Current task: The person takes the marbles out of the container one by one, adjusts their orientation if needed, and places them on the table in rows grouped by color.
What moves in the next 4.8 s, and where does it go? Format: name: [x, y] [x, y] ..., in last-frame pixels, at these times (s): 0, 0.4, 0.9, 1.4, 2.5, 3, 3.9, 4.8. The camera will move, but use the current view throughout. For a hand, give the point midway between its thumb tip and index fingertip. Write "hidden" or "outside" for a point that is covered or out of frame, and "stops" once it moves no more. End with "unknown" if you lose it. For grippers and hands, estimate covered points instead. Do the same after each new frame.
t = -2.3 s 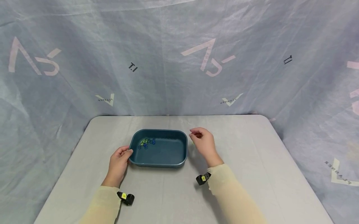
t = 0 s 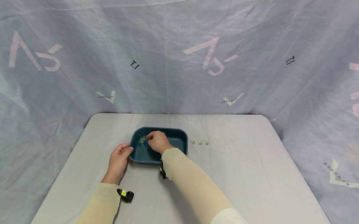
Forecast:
gray-green glass marble: hidden hidden [147, 140] [147, 142] [150, 140] [161, 139] [188, 141] [214, 143]
right hand: [147, 140] [147, 140] [147, 141] [147, 143] [151, 141] [160, 141] [188, 142] [215, 144]

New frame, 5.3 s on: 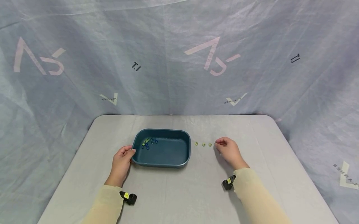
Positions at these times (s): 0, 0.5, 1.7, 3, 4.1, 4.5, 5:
right hand: [217, 144] [216, 145] [216, 145] [216, 145] [205, 135] [188, 134] [164, 135]

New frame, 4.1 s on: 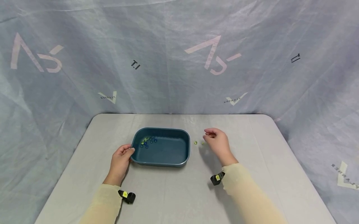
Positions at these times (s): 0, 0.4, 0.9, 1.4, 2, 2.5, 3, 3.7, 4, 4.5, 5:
right hand: [205, 134] [188, 133] [164, 134] [149, 140] [143, 141] [141, 142] [142, 143] [143, 144] [144, 145] [141, 143] [144, 144]

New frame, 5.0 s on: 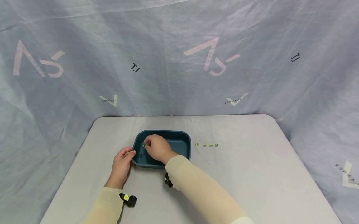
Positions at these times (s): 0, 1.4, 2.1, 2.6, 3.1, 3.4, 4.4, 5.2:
yellow-green glass marble: [145, 146] [193, 143] [229, 139] [226, 141] [223, 145] stops
right hand: [145, 146] [194, 144] [230, 139] [227, 142] [224, 145] stops

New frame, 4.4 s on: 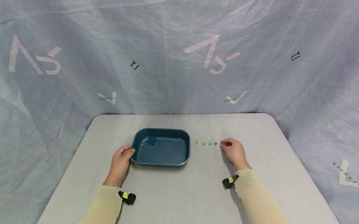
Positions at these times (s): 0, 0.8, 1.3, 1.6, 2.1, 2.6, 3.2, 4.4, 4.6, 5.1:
right hand: [222, 145] [223, 144] [223, 144] [223, 143] [206, 136] [176, 136] [152, 133] [143, 144] stops

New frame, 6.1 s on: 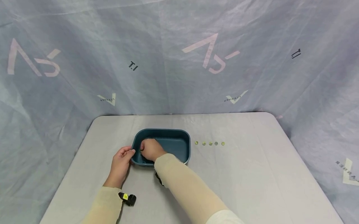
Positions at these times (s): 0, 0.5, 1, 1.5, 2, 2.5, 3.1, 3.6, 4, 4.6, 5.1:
yellow-green glass marble: [141, 149] [141, 149] [144, 152] [149, 154] [162, 154] [178, 152] [211, 143] [223, 143] [225, 143] [229, 142] [229, 143]
right hand: [142, 152] [142, 152] [144, 154] [148, 155] [162, 155] [179, 153] [212, 144] [224, 143] [227, 143] [230, 142] [230, 143]

